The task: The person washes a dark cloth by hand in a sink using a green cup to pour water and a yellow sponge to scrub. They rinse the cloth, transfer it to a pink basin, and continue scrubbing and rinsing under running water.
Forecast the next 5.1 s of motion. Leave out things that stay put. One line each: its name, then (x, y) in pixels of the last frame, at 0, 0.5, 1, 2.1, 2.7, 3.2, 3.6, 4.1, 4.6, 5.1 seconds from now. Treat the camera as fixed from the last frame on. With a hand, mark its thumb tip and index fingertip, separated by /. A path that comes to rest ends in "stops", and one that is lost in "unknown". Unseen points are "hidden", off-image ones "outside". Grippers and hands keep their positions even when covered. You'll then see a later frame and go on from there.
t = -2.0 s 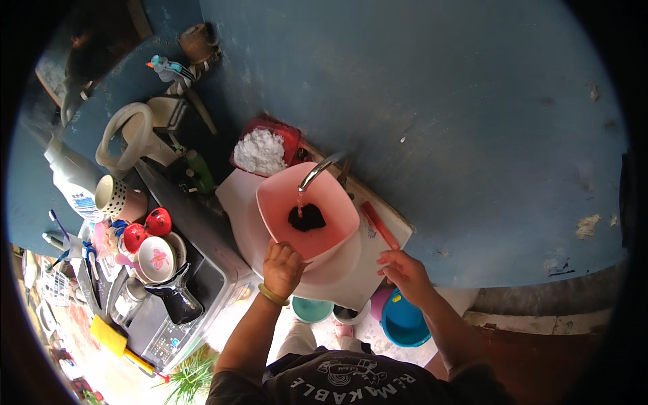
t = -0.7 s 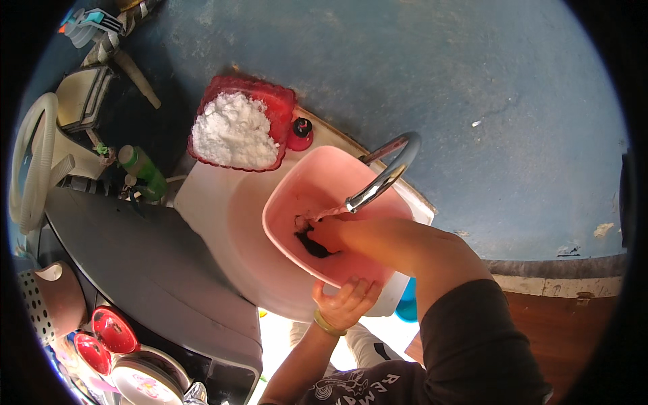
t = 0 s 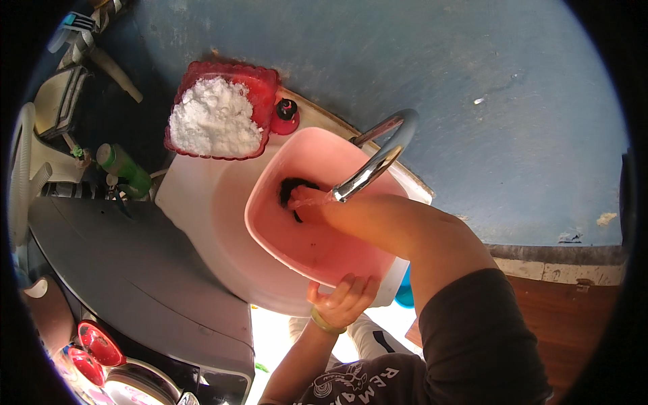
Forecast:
black scrubbing cloth: (294, 192) (304, 251) (289, 205) (302, 151) (313, 164) (348, 208) (351, 227) (280, 204) (298, 250) (365, 211)
left hand: (362, 287)/(372, 277) (364, 286)/(372, 275) (361, 287)/(370, 275) (354, 284)/(362, 278) (354, 284)/(364, 275) (356, 282)/(363, 273) (336, 273)/(304, 246) (328, 271)/(293, 242) (326, 271)/(288, 243) (324, 268)/(292, 241)
right hand: (307, 214)/(303, 207) (311, 255)/(308, 253) (294, 204)/(289, 197) (312, 178)/(312, 174) (334, 189)/(329, 181) (365, 207)/(362, 202) (360, 220)/(360, 217) (291, 209)/(288, 202) (317, 256)/(301, 254) (381, 230)/(378, 225)

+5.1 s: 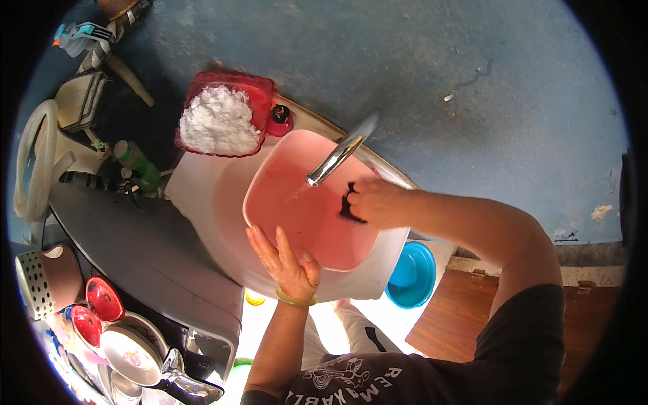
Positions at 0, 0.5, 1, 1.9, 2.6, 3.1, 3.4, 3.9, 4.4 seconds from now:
pink plastic bin: (312, 200) (314, 200) (313, 199) (313, 202) (306, 200) (307, 226) (308, 235) (316, 265) (323, 289)
black scrubbing cloth: (349, 204) (320, 254) (285, 202) (325, 229) (315, 240) hidden hidden hidden hidden
left hand: (306, 251)/(278, 225) (305, 252)/(278, 225) (308, 254)/(282, 224) (305, 253)/(284, 226) (260, 270)/(236, 251) (249, 274)/(233, 263) (255, 290)/(250, 278) (277, 333)/(272, 315) (293, 358)/(285, 342)
right hand: (365, 222)/(363, 218) (319, 253)/(325, 252) (298, 226)/(292, 220) (342, 231)/(335, 228) (313, 259)/(313, 252) (325, 256)/(338, 246) (345, 255)/(359, 244) (357, 244)/(358, 232) (360, 243)/(346, 235)

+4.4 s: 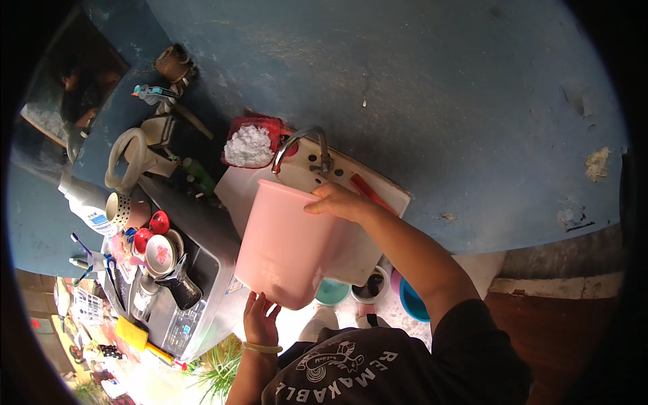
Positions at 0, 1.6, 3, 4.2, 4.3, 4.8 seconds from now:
pink plastic bin: (287, 243) (299, 214) (297, 213) stops
black scrubbing cloth: hidden hidden (360, 219) (303, 219) (288, 214) (298, 226)
left hand: (261, 295)/(262, 285) (274, 251)/(255, 237) (324, 241)/(316, 220) (329, 248)/(327, 231) stops
right hand: (307, 210)/(306, 208) (346, 208)/(343, 206) (363, 221)/(370, 209) (318, 225)/(304, 221) (303, 221)/(289, 216) (313, 233)/(299, 229)

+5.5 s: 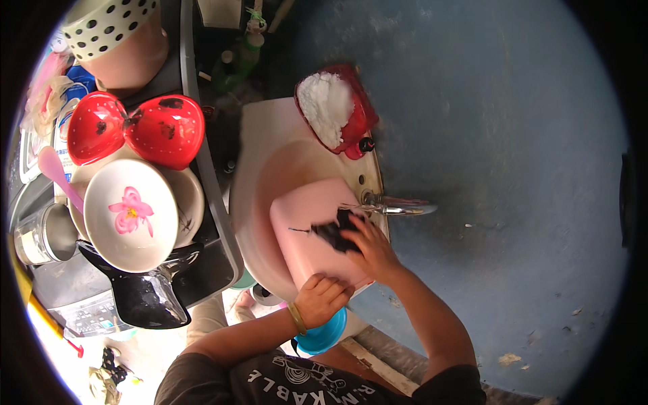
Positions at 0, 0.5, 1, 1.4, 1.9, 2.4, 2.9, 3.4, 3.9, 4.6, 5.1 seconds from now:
pink plastic bin: (323, 233) (323, 230) (329, 234) (325, 233) (324, 239) (335, 240) (328, 237) (331, 238) (330, 241) (298, 239) (294, 247)
black scrubbing cloth: (339, 232) (341, 248) (335, 188) (364, 217) (337, 234) (330, 173) (316, 212) (328, 213) (331, 183) (331, 181) (352, 217)
left hand: (339, 302)/(352, 288) (338, 300)/(352, 286) (335, 301)/(352, 287) (310, 295)/(324, 281) (307, 263)/(321, 243) (299, 254)/(318, 237) (290, 253)/(304, 232) (281, 249)/(298, 223) (279, 245)/(291, 222) (253, 241)/(247, 226) (258, 254)/(232, 230)
right hand: (349, 250)/(344, 230) (354, 272)/(345, 250) (347, 210)/(343, 191) (370, 235)/(366, 216) (348, 259)/(343, 235) (335, 189)/(334, 172) (329, 229)/(322, 210) (342, 235)/(338, 217) (341, 202)/(338, 191) (338, 196)/(333, 184) (362, 227)/(356, 213)

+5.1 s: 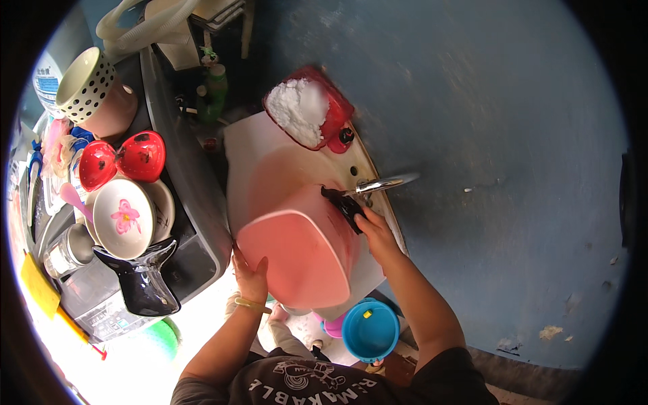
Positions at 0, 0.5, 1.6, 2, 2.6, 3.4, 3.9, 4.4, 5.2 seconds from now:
pink plastic bin: (299, 248) (296, 230) (296, 230) (294, 227) (311, 236) (333, 233) (330, 233) (324, 232) (324, 231)
black scrubbing cloth: (344, 208) (332, 228) (334, 213) (338, 202) (348, 252) (337, 219) (341, 234) (352, 252) (360, 198)
left hand: (265, 260)/(239, 240) (325, 289)/(324, 262) (313, 281)/(327, 267) (312, 280)/(325, 267) (322, 282)/(336, 263) (335, 218)/(337, 223) (334, 214)/(335, 217) (331, 213)/(326, 216) (336, 214)/(334, 221)
right hand: (355, 215)/(349, 204) (337, 249)/(338, 228) (335, 237)/(337, 216) (338, 221)/(341, 203) (340, 278)/(348, 257) (319, 248)/(335, 227) (322, 256)/(341, 242) (332, 266)/(347, 255) (355, 209)/(362, 201)

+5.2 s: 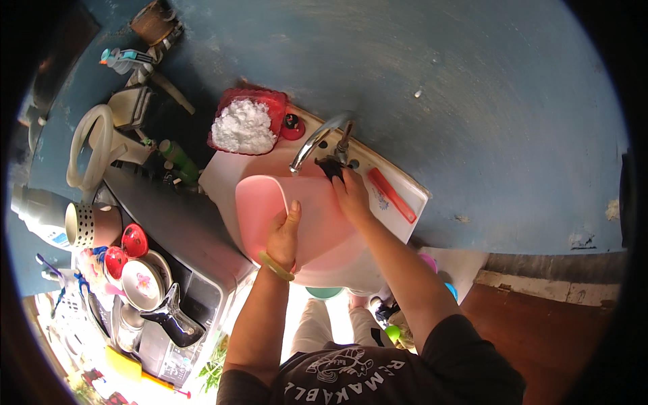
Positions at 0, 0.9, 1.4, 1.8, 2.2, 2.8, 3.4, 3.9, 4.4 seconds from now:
pink plastic bin: (297, 220) (289, 219) (288, 202) (299, 201) (301, 201) (306, 198) stops
black scrubbing cloth: (331, 168) (352, 176) (368, 208) (372, 168) (318, 175) (295, 158) (306, 169) (301, 170) (304, 162)
left hand: (293, 201)/(308, 205) (325, 244)/(311, 227) (313, 258)/(317, 242) (332, 255)/(337, 240) (343, 252)/(334, 241) (344, 253)/(340, 252) (336, 256)/(336, 252) (338, 262)/(336, 260) (337, 261)/(335, 259)
right hand: (332, 181)/(336, 170) (349, 189)/(353, 178) (365, 207)/(362, 200) (380, 184)/(373, 172) (322, 164)/(316, 153) (292, 160)/(293, 145) (302, 171)/(305, 160) (305, 163)/(308, 159) (306, 159)/(309, 155)

